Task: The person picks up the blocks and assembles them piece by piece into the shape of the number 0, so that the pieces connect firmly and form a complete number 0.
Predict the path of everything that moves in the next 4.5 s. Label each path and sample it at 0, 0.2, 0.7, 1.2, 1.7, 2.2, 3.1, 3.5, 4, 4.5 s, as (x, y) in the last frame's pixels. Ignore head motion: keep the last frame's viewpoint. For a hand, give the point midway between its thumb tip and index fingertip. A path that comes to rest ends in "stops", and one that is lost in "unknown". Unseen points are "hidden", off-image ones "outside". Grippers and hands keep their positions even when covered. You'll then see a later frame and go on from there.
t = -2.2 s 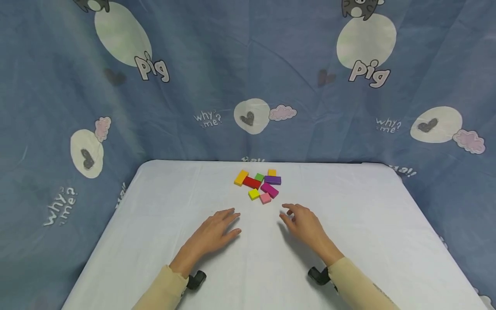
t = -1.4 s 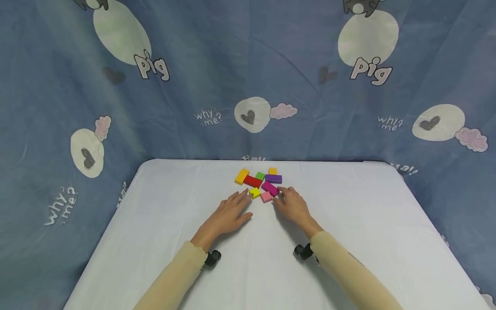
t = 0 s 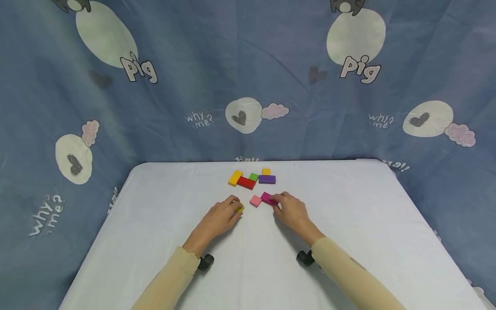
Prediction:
long magenta block: (270, 199) (271, 207) (264, 227) (262, 233) (260, 237) (259, 239) (256, 244) stops
small yellow square block: (239, 208) (238, 208) (238, 211) (237, 216) (238, 219) (238, 221) (237, 229) (238, 231) (238, 236) (238, 238)
left hand: (236, 211) (233, 213) (233, 213) (230, 214) (231, 216) (230, 217) (229, 225) (231, 227) (232, 232) (231, 235)
right hand: (265, 202) (267, 208) (261, 226) (261, 231) (259, 236) (256, 238) (254, 242) stops

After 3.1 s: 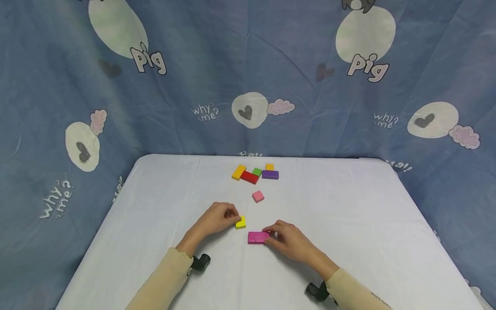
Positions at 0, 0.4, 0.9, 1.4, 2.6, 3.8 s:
left hand: (233, 218) (234, 220) (235, 226) (235, 228) (233, 226) (244, 248)
right hand: (257, 235) (256, 237) (256, 237) (256, 237) (257, 234) (250, 202)

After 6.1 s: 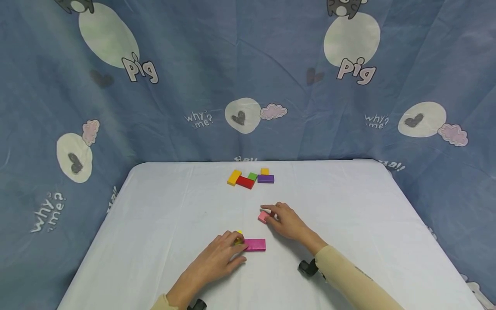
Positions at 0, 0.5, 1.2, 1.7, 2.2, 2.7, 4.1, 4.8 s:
small pink square block: (264, 216) (266, 222) (268, 224) (269, 229) (270, 234) stops
right hand: (256, 213) (258, 217) (260, 221) (261, 226) (263, 230) (263, 233) (266, 226) (259, 254)

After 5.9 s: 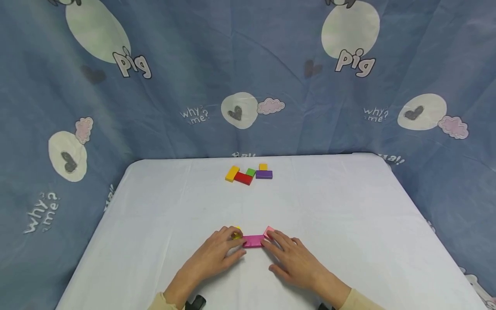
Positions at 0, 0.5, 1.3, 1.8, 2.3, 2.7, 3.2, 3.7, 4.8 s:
long orange-yellow block: (232, 173) (232, 173) (232, 173) (229, 177) (229, 179) (226, 183) (227, 186) (227, 194) (228, 200)
left hand: (238, 245) (223, 198) (227, 187) (226, 190) (225, 188) (223, 191) (223, 189) (223, 190) (221, 195)
right hand: (258, 252) (259, 252) (259, 253) (259, 252) (259, 252) (258, 253) (258, 252) (258, 252) (261, 232)

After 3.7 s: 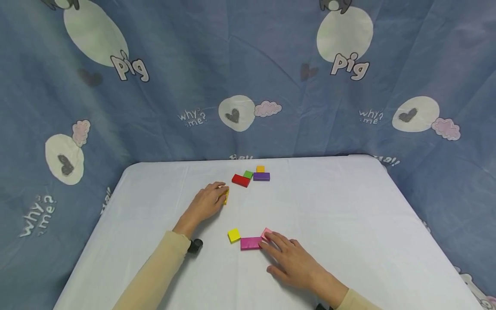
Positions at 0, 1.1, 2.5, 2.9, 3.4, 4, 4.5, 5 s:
long orange-yellow block: (225, 195) (225, 202) (226, 207) (227, 208) (228, 211) (230, 213) stops
left hand: (221, 192) (218, 197) (220, 202) (221, 204) (223, 206) (224, 209) stops
right hand: (256, 254) (259, 234) (254, 247) stops

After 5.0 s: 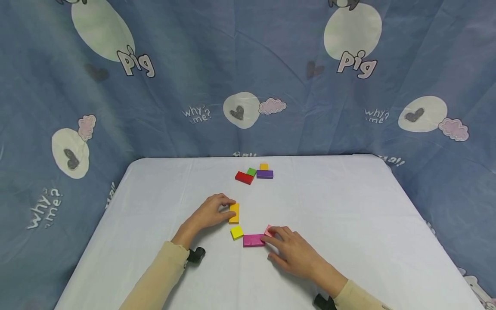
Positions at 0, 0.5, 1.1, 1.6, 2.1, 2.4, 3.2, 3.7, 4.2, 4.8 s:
left hand: (228, 208) (229, 209) (229, 210) (230, 212) (228, 211) (230, 232) (236, 247) stops

